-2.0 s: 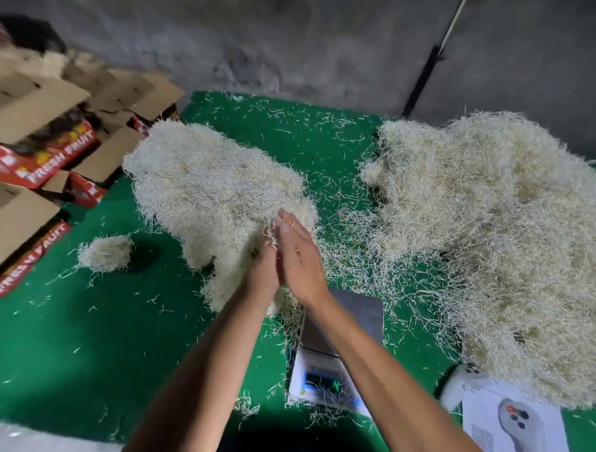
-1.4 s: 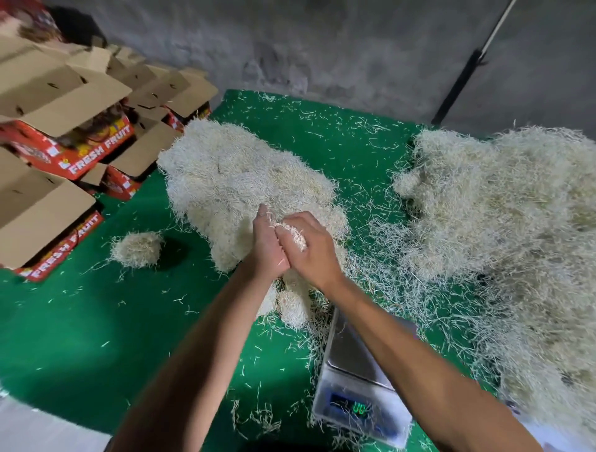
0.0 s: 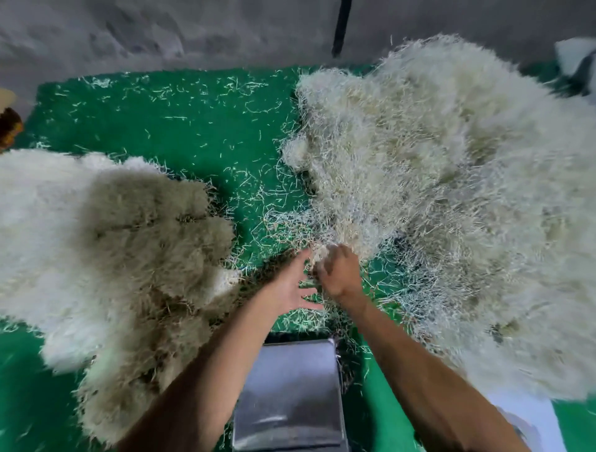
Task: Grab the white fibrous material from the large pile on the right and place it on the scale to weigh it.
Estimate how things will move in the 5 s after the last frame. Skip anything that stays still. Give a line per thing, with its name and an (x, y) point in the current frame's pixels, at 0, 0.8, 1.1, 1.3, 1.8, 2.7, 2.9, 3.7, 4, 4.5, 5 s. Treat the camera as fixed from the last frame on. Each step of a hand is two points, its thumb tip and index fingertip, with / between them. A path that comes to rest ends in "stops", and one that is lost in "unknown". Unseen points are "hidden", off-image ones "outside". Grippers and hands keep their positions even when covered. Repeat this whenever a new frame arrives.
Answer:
white fiber bundle: (322, 252) (297, 267) (298, 277) (312, 274) (293, 294) (295, 274) (303, 274) (328, 278) (310, 265) (304, 250) (331, 265)
left hand: (317, 249)/(314, 257) (298, 229)/(297, 239) (299, 251)/(305, 247) (334, 242)/(332, 249) (319, 254)/(314, 267) (299, 241)/(268, 245) (314, 248)/(292, 247) (333, 261)/(326, 272) (325, 243)/(316, 258) (303, 232)/(294, 260) (312, 233)/(321, 244)
right hand: (317, 261)/(327, 254) (347, 218)/(356, 220) (316, 256)/(312, 269) (359, 225)/(345, 235) (340, 241)/(323, 262) (308, 251)/(304, 239) (316, 290)/(318, 293) (357, 236)/(344, 265) (373, 218)/(371, 230) (383, 214)/(370, 212) (356, 231)/(360, 201)

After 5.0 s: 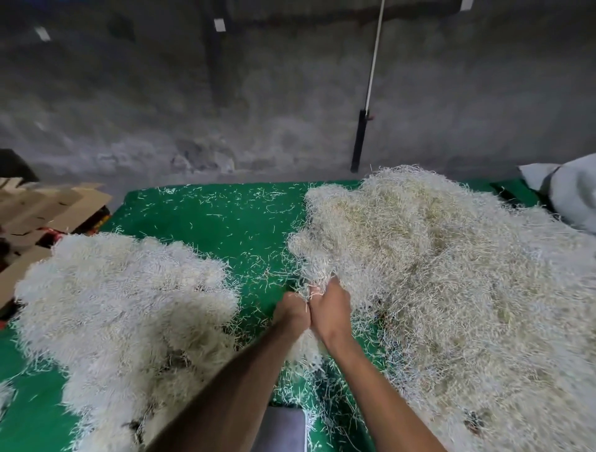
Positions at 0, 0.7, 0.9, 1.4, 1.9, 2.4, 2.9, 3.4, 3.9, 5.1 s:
white fiber bundle: (305, 331) (275, 309) (261, 315) (256, 410) outside outside outside (251, 444) (242, 398) (190, 419)
left hand: (293, 302)/(300, 313) (274, 290)/(275, 293) (258, 306)/(268, 304) (227, 410)/(229, 404) outside outside outside outside (229, 424)/(223, 393) (171, 406)/(191, 403)
right hand: (321, 299)/(327, 277) (282, 310)/(297, 315) (268, 312)/(273, 299) (292, 404)/(299, 388) outside/(304, 439) outside outside outside/(285, 437) (323, 370)/(313, 377) (330, 389)/(325, 420)

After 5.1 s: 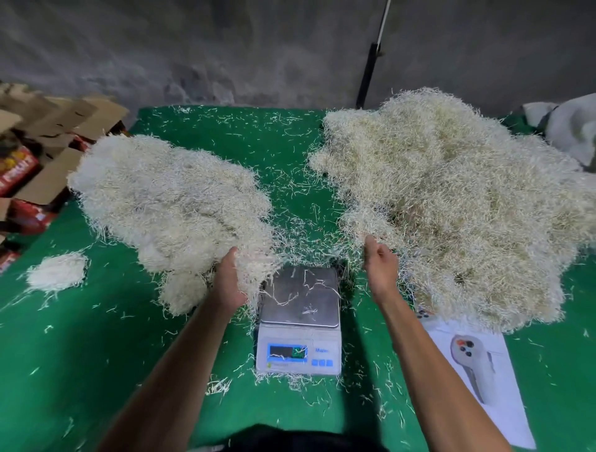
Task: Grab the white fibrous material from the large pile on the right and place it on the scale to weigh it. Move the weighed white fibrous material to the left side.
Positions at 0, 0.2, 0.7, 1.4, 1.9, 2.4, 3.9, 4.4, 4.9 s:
white fiber bundle: (253, 266) (277, 280) (303, 284) (295, 288) (295, 288) (295, 288) (300, 273) (307, 256) (277, 267)
left hand: (246, 248)/(254, 254) (275, 295)/(262, 248) (279, 284)/(269, 286) (196, 357)/(234, 344) (198, 354)/(234, 343) (243, 292)/(250, 299) (284, 253)/(284, 263) (292, 237)/(295, 252) (289, 254)/(270, 235)
right hand: (368, 238)/(362, 258) (343, 264)/(349, 258) (327, 278)/(329, 270) (365, 339)/(348, 337) (367, 338)/(351, 334) (343, 305)/(340, 301) (399, 241)/(393, 241) (329, 275)/(350, 282) (401, 235)/(407, 248)

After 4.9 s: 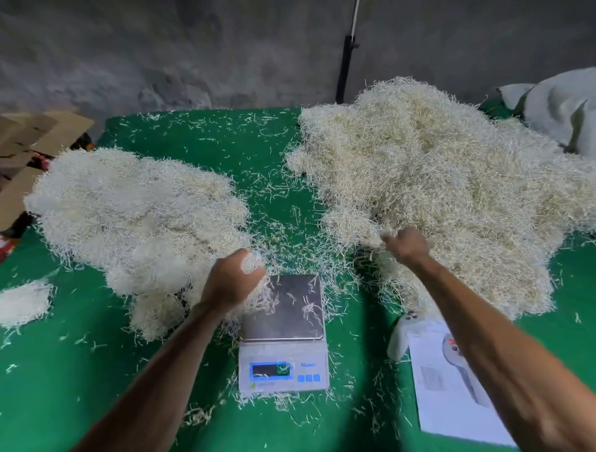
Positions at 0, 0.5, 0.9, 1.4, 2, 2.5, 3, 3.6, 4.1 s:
white fiber bundle: (254, 280) (288, 285) (284, 291) (284, 302) (283, 302) (283, 302) (262, 279) (163, 250) (127, 254)
left hand: (264, 265)/(244, 247) (278, 267)/(264, 272) (279, 287)/(260, 279) (245, 311)/(237, 309) (181, 361)/(221, 355) (197, 346)/(224, 346) (241, 287)/(251, 292) (140, 246)/(154, 239) (144, 243)/(151, 246)
right hand: (383, 235)/(389, 248) (380, 234)/(379, 222) (301, 274)/(301, 286) (335, 290)/(332, 296) (382, 338)/(357, 340) (370, 334)/(352, 338) (244, 268)/(260, 269) (139, 243)/(142, 229) (106, 238)/(100, 231)

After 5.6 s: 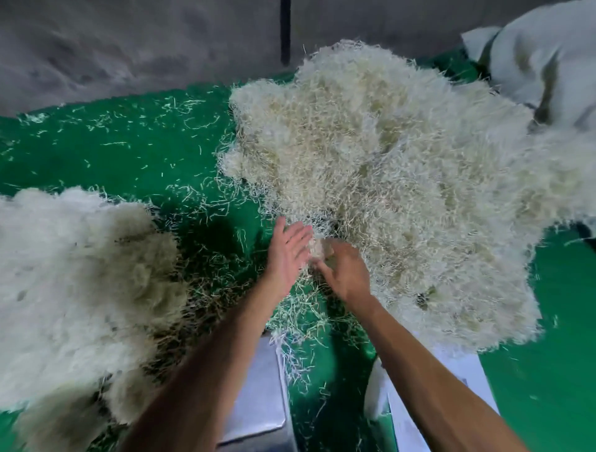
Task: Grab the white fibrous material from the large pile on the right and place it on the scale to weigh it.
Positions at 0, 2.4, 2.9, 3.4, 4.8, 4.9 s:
white fiber bundle: (319, 247) (193, 314) (217, 360) (218, 403) (209, 407) (214, 399)
right hand: (313, 256)/(327, 239) (221, 306)/(222, 302) (246, 370)/(228, 365) (284, 359)/(282, 356) outside/(226, 403) (215, 418)/(233, 381)

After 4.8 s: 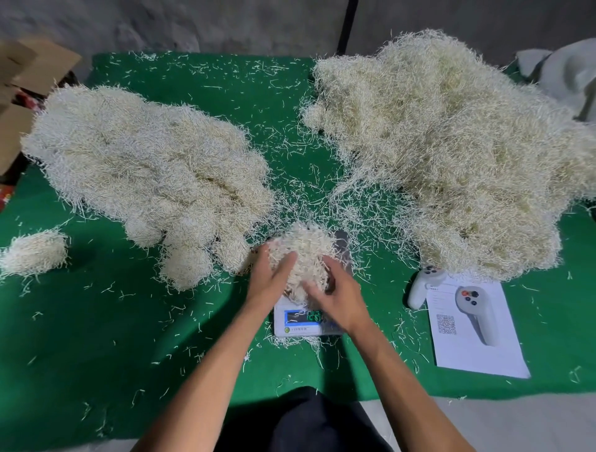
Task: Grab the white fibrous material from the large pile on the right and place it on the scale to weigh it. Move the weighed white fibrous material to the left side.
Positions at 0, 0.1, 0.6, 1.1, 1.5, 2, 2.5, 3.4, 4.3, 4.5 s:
white fiber bundle: (305, 256) (308, 253) (305, 224) (296, 232) (309, 239) (313, 253) (313, 253) (313, 253) (318, 202) (301, 184)
left hand: (297, 252)/(276, 239) (308, 243)/(282, 238) (305, 223)/(296, 219) (302, 238)/(285, 214) (300, 247)/(291, 231) (269, 259)/(266, 256) (211, 292)/(246, 294) (230, 281)/(254, 287) (308, 188)/(326, 209) (296, 170)/(322, 179)
right hand: (302, 283)/(319, 255) (318, 254)/(327, 241) (367, 194)/(359, 200) (377, 180)/(385, 182) (330, 239)/(329, 228) (379, 257)/(368, 258) (397, 309)/(372, 306) (384, 294)/(365, 297) (317, 173)/(320, 177) (295, 160)/(290, 157)

